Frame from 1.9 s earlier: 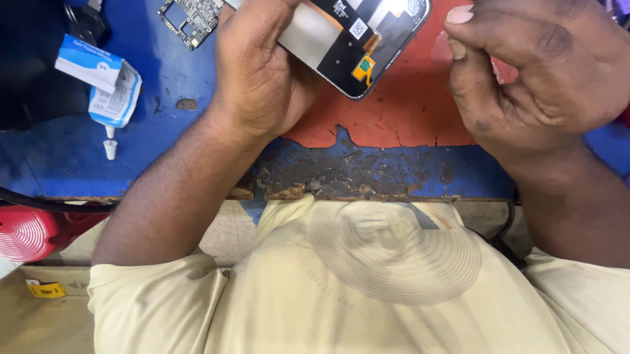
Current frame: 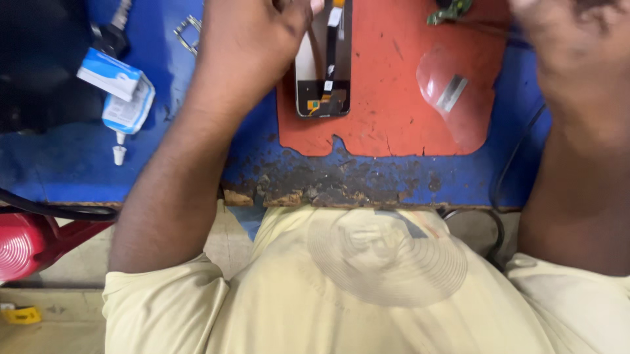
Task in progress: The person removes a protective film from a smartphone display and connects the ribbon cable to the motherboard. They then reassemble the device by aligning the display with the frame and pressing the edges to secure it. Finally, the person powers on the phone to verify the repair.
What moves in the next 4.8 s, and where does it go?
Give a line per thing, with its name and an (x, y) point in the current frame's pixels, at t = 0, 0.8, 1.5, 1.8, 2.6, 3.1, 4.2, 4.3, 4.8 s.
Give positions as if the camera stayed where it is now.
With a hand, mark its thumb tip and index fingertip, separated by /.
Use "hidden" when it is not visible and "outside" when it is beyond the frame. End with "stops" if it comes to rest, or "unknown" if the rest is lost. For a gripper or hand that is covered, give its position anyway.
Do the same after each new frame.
phone display panel with orange ribbon cable: (323, 54) (323, 54) (323, 54) (323, 54) (323, 54) (323, 54) (370, 52) (373, 52) (461, 50)
phone frame with green motherboard: hidden (415, 23) (395, 27) (390, 28) outside (486, 22) (295, 96) (297, 93) (271, 95)
left hand: outside (340, 44)/outside (317, 47)/outside (306, 30)/outside (328, 1)/outside (350, 56)/(344, 40) (292, 56)/(313, 60) (290, 55)/(314, 61) (198, 67)/(277, 62)
right hand: (522, 38)/(517, 9) (513, 32)/(415, 44) (487, 43)/(403, 58) (482, 50)/(404, 68) (429, 68)/outside (445, 66)/outside unknown

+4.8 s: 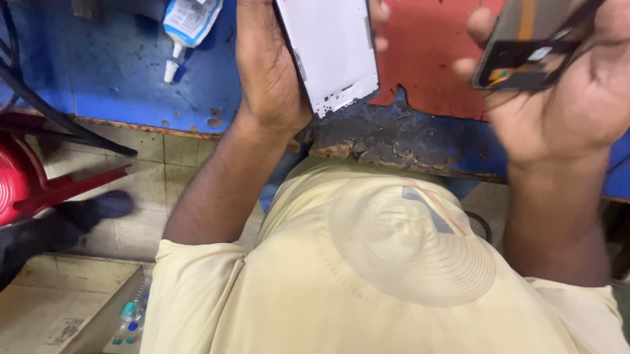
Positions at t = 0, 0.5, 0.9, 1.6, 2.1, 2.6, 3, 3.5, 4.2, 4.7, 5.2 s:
phone display panel with orange ribbon cable: (532, 34) (489, 34) (463, 40) (444, 41) (444, 43) (442, 40) (399, 34) (388, 41) (413, 135) (383, 142) (368, 128)
phone frame with green motherboard: (327, 39) (358, 24) (343, 24) (345, 29) (345, 31) (385, 44) (382, 39) (381, 41) (431, 50) (360, 67) (363, 69)
left hand: outside outside (249, 7)/outside (274, 40)/outside (286, 49)/outside (397, 99)/(371, 14) (401, 83)/outside (398, 77)/outside (359, 36)/(366, 19) (271, 10)/(370, 20) (301, 14)/(378, 24)
right hand: (624, 9)/(545, 10) (446, 117)/(507, 23) (429, 117)/(481, 47) (422, 117)/(470, 43) (425, 116)/(468, 42) (426, 116)/(473, 18) (398, 113)/(432, 25) (393, 121)/(411, 29) (483, 89)/(424, 46) (399, 137)/(397, 80) (374, 122)/(409, 67)

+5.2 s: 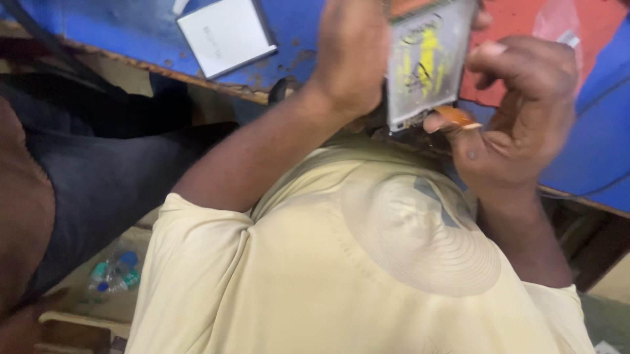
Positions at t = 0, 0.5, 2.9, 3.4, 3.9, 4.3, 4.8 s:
phone display panel with orange ribbon cable: (448, 116) (419, 101) (408, 122) (407, 115) (406, 108) (402, 112) (423, 107)
phone frame with green motherboard: (428, 44) (423, 67) (400, 59) (404, 61) (407, 62) (405, 63) (412, 51)
Samsung battery with blue and green stickers: hidden hidden (508, 34) (407, 75) (403, 84) (404, 85) (418, 73)
left hand: outside (414, 17)/(447, 18) outside unknown
right hand: (424, 109)/(488, 54) (427, 88)/(463, 41) (565, 41)/(591, 23) (440, 79)/(453, 51) (423, 80)/(452, 49) (417, 90)/(470, 38) (436, 75)/(486, 39)

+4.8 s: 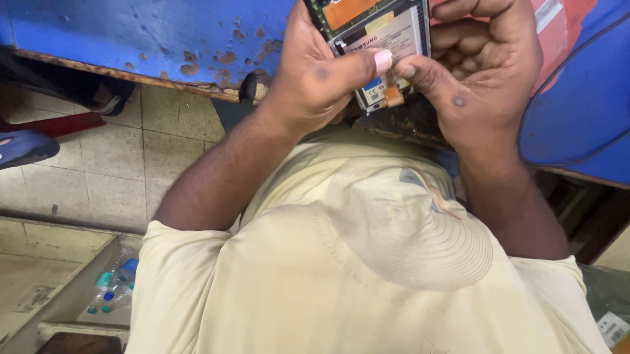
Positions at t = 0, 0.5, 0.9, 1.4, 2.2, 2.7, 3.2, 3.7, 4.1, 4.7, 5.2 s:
phone display panel with orange ribbon cable: (392, 93) (420, 82) (423, 93) (422, 97) hidden hidden (428, 104) (406, 88) (400, 86) (398, 89) (402, 94)
phone frame with green motherboard: (372, 34) (380, 21) (385, 24) (378, 23) (379, 25) (376, 23) (384, 33) (396, 49) (394, 53) stops
Samsung battery with blue and green stickers: (382, 57) (408, 30) (406, 36) (395, 36) (406, 37) (402, 42) (409, 55) (407, 74) (403, 75) (400, 79) (399, 82)
left hand: (379, 52)/outside (396, 46)/(389, 1) (400, 55)/(397, 6) (401, 51)/(399, 17) (392, 60)/(394, 10) (398, 56)/(389, 12) (401, 65)/(391, 13) (398, 62)/(405, 18) (390, 57)/(401, 25) (396, 53)/(399, 28) (397, 58)/(401, 31)
right hand: (402, 58)/(450, 13) (429, 18)/(448, 12) (427, 20)/(450, 19) (417, 28)/(439, 25) (414, 66)/(442, 52) (423, 41)/(447, 10) (453, 42)/(449, 26) (444, 28)/(457, 24) (439, 34)/(453, 26) (447, 34)/(464, 19) (458, 34)/(462, 32)

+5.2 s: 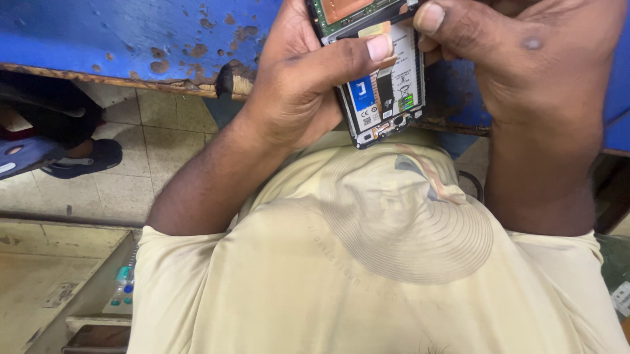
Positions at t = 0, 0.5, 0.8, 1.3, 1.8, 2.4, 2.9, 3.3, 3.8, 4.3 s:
phone display panel with orange ribbon cable: (386, 90) (389, 93) (400, 107) (401, 124) (401, 126) (398, 108) (395, 104) (396, 100) (398, 93) (392, 90)
phone frame with green motherboard: (370, 51) (374, 49) (378, 49) (383, 46) (378, 44) (375, 47) (377, 46) (376, 45) (371, 43) (363, 35)
Samsung battery with blue and green stickers: (382, 77) (385, 79) (392, 83) (404, 84) (397, 85) (392, 85) (391, 83) (389, 81) (384, 80) (378, 73)
left hand: (377, 52)/(380, 22) (379, 53)/(367, 5) (388, 59)/(371, 7) (394, 71)/(405, 21) (387, 74)/(373, 4) (385, 65)/outside (381, 56)/outside (385, 53)/outside (385, 49)/outside (382, 42)/outside
right hand: (442, 20)/(446, 18) (426, 24)/(445, 14) (430, 48)/(444, 54) (425, 74)/(421, 85) (447, 35)/(457, 41) (434, 30)/(435, 7) (431, 27)/(444, 3) (434, 28)/(434, 3) (417, 29)/(412, 2) (428, 30)/outside

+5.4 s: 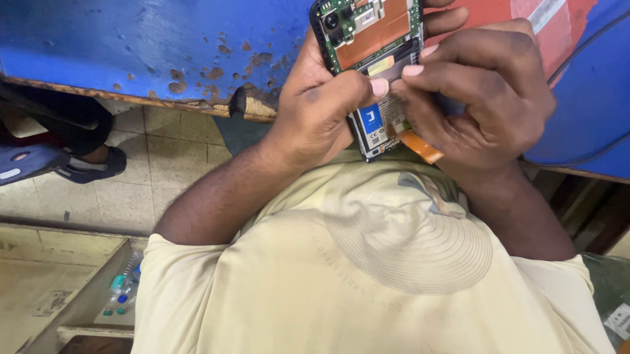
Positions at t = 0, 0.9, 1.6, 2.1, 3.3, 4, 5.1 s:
phone display panel with orange ribbon cable: (406, 136) (384, 109) (388, 109) (391, 108) hidden hidden hidden
phone frame with green motherboard: (378, 64) (372, 63) (373, 59) (386, 63) (407, 36) (412, 29) hidden
Samsung battery with blue and green stickers: (386, 103) (378, 107) (377, 117) (394, 102) (432, 71) (456, 26) hidden
left hand: (374, 90)/(424, 4) (362, 89)/(389, 16) (364, 96)/(384, 5) (371, 72)/(374, 10) (372, 32)/outside (405, 77)/outside unknown
right hand: (402, 86)/(421, 75) (376, 93)/(395, 64) (400, 89)/(376, 61) (418, 74)/(413, 48) (387, 91)/(416, 27) (415, 85)/(415, 29) unknown

